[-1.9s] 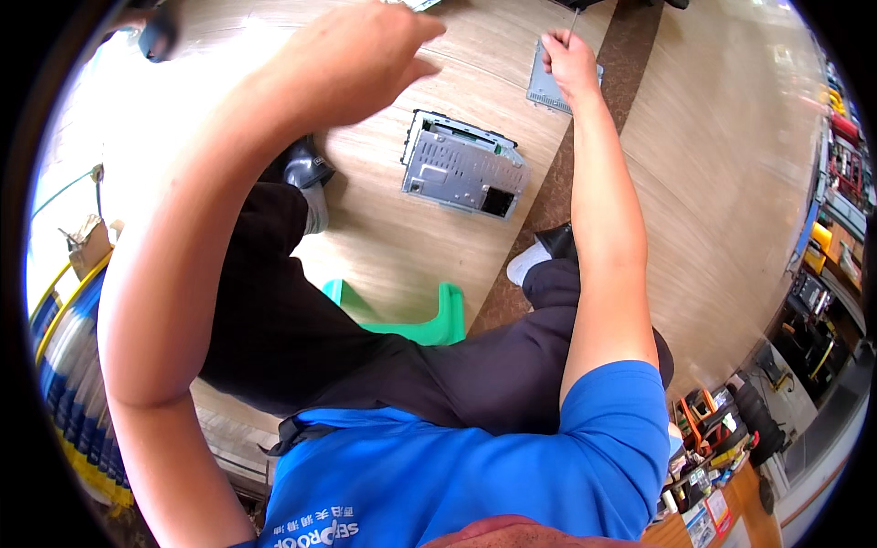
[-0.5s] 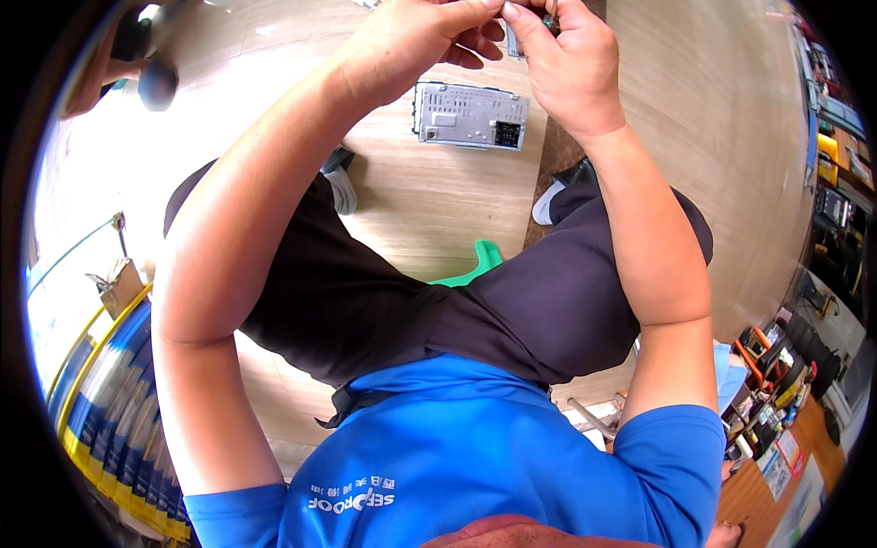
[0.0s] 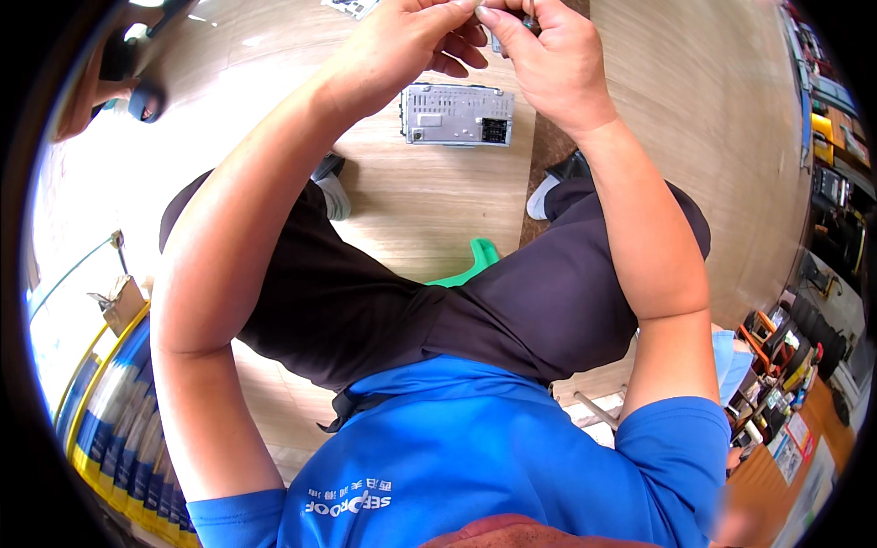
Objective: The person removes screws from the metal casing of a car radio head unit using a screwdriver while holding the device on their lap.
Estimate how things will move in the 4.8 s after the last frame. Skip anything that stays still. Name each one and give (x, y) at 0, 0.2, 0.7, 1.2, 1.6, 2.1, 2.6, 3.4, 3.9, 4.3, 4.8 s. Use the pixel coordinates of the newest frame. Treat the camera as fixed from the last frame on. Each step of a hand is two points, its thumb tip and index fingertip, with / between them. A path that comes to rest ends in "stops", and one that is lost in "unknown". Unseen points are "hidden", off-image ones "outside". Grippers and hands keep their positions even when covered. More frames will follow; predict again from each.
small screwdriver: (528, 22) (530, 22) (532, 20) (448, 116) (441, 115) (436, 118) (444, 120) (452, 114) (457, 124) (450, 125) (444, 125)
left hand: (465, 4)/(474, 21) outside/(478, 15) outside/(462, 8) outside outside outside outside outside (404, 53)/(397, 31) (383, 168)/(402, 141) (392, 153)/(413, 127)
right hand: (491, 11)/(488, 12) (496, 8)/(496, 10) (493, 22)/(495, 21) (443, 129)/(448, 125) (436, 124)/(440, 117) (434, 125)/(440, 116) (436, 122)/(457, 121) (453, 117)/(468, 123) (476, 126)/(476, 129) (467, 129)/(466, 130) (453, 136)/(459, 132)

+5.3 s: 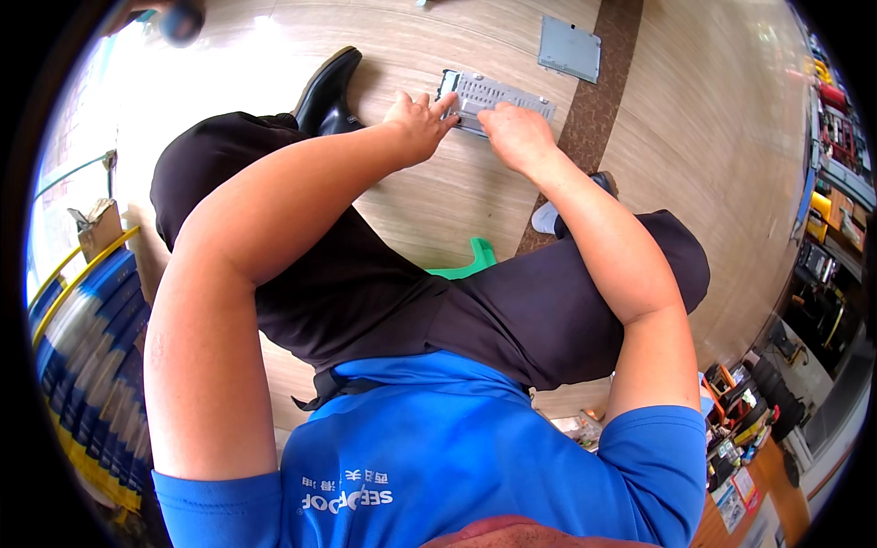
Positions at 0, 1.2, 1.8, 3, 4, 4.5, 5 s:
small screwdriver: (480, 118) (469, 134) (478, 124) (474, 126) (476, 120) stops
right hand: (491, 128)/(491, 128) (467, 136)/(465, 134) (482, 138)/(482, 133) (483, 136)/(482, 134) (492, 129)/(488, 126) stops

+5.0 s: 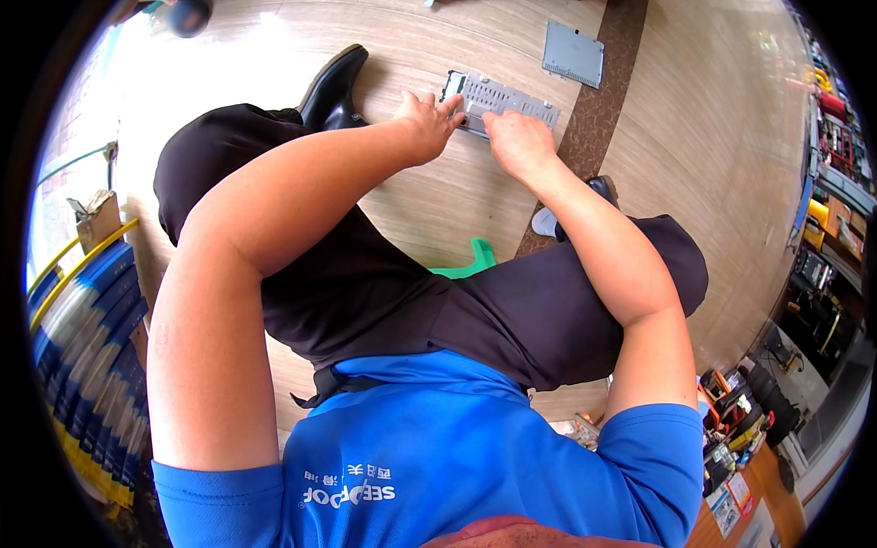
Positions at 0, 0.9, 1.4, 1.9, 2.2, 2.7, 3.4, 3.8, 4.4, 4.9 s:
small screwdriver: (482, 119) (479, 121) (475, 136) (483, 133) (484, 131) (486, 131) (487, 117) (495, 107) (488, 110) (478, 110)
left hand: (435, 136)/(459, 113) (431, 137)/(457, 116) (430, 138)/(457, 116) (430, 137)/(456, 115) (442, 124)/(452, 114) (448, 118)/(456, 111) (462, 111)/(455, 106) (477, 114)/(467, 108) (451, 127)/(447, 118) (433, 133)/(460, 114)
right hand: (495, 130)/(496, 128) (494, 131)/(493, 128) (468, 139)/(470, 139) (479, 142)/(483, 131) (480, 139)/(483, 130) (484, 137)/(480, 129) (489, 123)/(490, 120) (484, 115)/(484, 113) (480, 119)/(482, 117) (473, 118)/(481, 116)

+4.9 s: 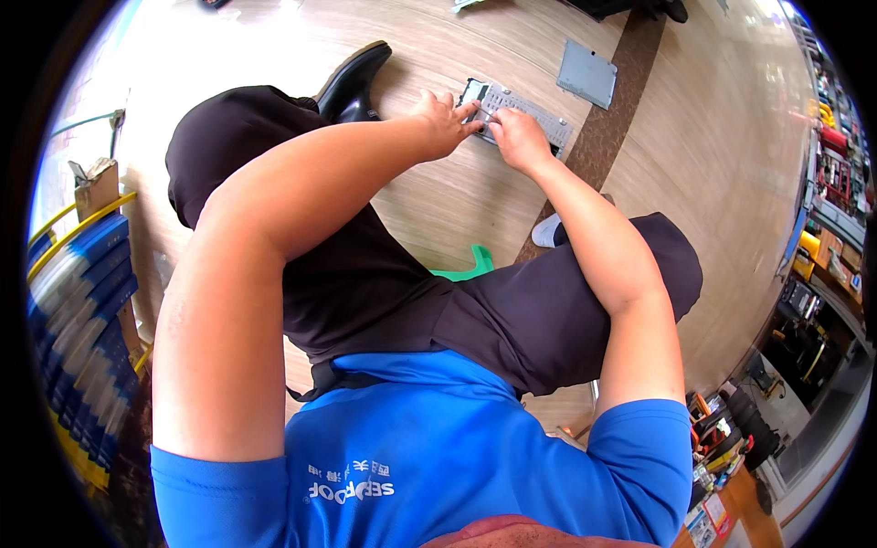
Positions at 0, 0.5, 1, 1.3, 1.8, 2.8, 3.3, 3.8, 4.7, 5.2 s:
small screwdriver: (493, 119) (487, 120) (493, 119) (495, 126) (492, 129) (498, 139) stops
right hand: (488, 126)/(495, 124) (485, 128)/(494, 126) (485, 124)/(499, 122) (485, 128)/(506, 136) (482, 127)/(503, 160) (504, 155)/(500, 140) (502, 153)/(496, 137) (501, 143)/(500, 142) (494, 151)/(492, 133) (503, 147)/(500, 136)

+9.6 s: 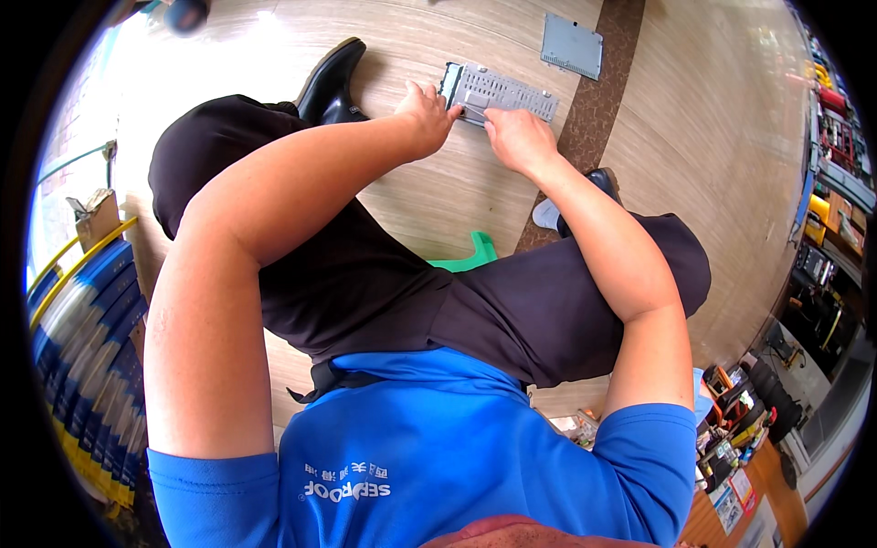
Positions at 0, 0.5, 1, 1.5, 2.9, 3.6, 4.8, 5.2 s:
right hand: (488, 127)/(490, 121) (486, 127)/(488, 122) (485, 127)/(487, 120) (470, 131)/(473, 131) (494, 123)/(491, 118) stops

